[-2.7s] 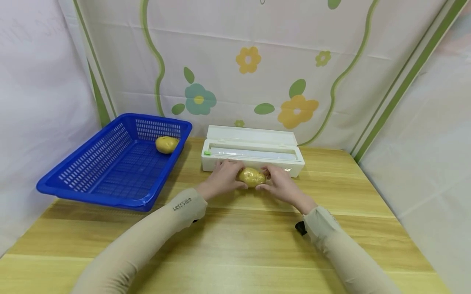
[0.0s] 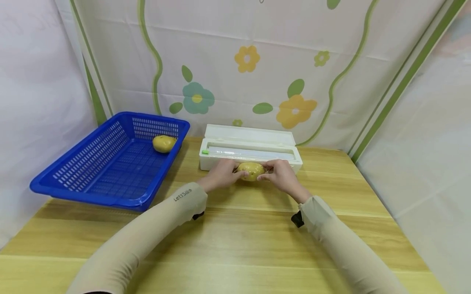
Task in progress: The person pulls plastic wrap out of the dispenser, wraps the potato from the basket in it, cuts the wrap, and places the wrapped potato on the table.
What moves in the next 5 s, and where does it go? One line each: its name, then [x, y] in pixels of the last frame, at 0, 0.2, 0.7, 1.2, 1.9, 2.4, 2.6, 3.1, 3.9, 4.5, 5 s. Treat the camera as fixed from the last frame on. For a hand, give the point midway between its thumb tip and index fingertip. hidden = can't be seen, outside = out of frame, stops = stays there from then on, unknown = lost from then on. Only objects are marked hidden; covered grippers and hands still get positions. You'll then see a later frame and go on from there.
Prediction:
left hand: [244, 177] [243, 177] [241, 178] [241, 177] [240, 170] [216, 154] [213, 152] [214, 151] [212, 154] stops
right hand: [258, 173] [258, 173] [257, 175] [257, 175] [259, 177] [260, 179] [260, 180] [237, 154] [206, 149] [204, 155] [207, 154]

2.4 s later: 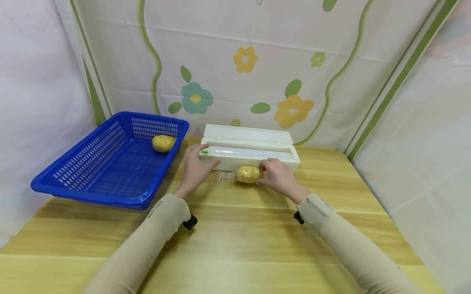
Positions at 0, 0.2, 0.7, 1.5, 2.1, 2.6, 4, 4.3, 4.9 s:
green cutter slider: [205, 151] [205, 151] [205, 151] [204, 151] hidden hidden [297, 159] stops
right hand: [258, 178] [258, 178] [236, 152] [205, 148] [203, 154] [207, 153] [296, 161] [300, 162] [299, 162]

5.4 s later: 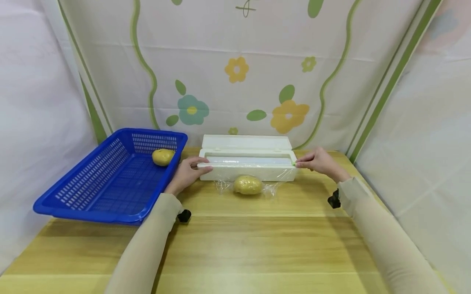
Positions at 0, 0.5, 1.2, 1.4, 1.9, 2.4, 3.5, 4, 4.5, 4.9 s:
clear plastic wrap sheet: [248, 180] [248, 180] [247, 180] [247, 180] [247, 181] [247, 181] [247, 189] stops
left hand: [209, 166] [209, 164] [210, 166] [212, 167] [212, 167] [209, 165] [207, 173] [209, 183] [210, 188] [209, 188]
right hand: [297, 165] [297, 165] [294, 175] [290, 172] [289, 174] [288, 171] [292, 189] [285, 199] [281, 199] [280, 200]

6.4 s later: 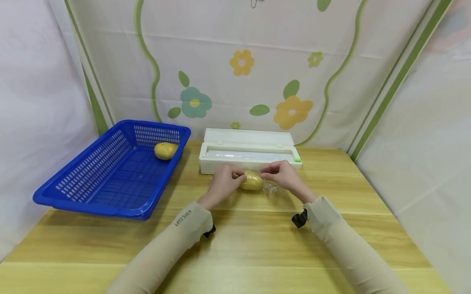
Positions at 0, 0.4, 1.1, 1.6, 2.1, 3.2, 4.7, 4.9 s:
clear plastic wrap sheet: [257, 182] [257, 191] [250, 199] [250, 199] [248, 199] [261, 195] [254, 191] [253, 191]
left hand: [247, 177] [244, 178] [246, 184] [245, 185] [245, 184] [260, 203] [255, 203] [256, 206]
right hand: [261, 174] [253, 182] [251, 186] [251, 187] [252, 186] [278, 203] [264, 204] [263, 201]

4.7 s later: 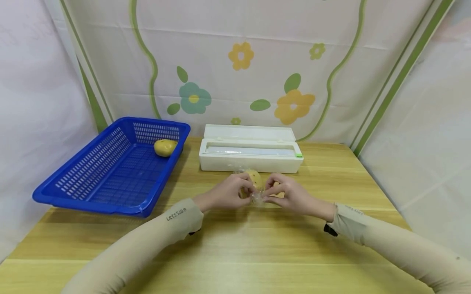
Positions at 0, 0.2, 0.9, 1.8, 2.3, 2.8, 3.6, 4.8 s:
yellow potato: [252, 181] [250, 181] [245, 188] [244, 193] [242, 189] [244, 190] stops
clear plastic wrap sheet: [255, 188] [253, 188] [250, 194] [247, 196] [244, 190] stops
left hand: [255, 200] [256, 204] [251, 193] [245, 189] [247, 195] [243, 199] [242, 198] [245, 192]
right hand: [265, 201] [264, 198] [256, 192] [251, 190] [247, 194] [248, 195] [247, 192] [250, 188]

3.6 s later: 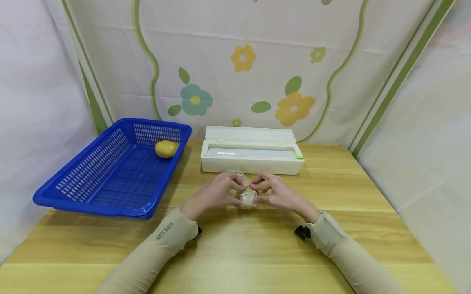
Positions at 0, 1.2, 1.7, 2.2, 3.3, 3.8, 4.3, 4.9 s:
left hand: [245, 200] [248, 194] [250, 201] [244, 191] [245, 191] [246, 194] [240, 204] [246, 215]
right hand: [250, 193] [252, 189] [252, 192] [256, 194] [259, 191] [262, 192] [259, 203] [257, 199]

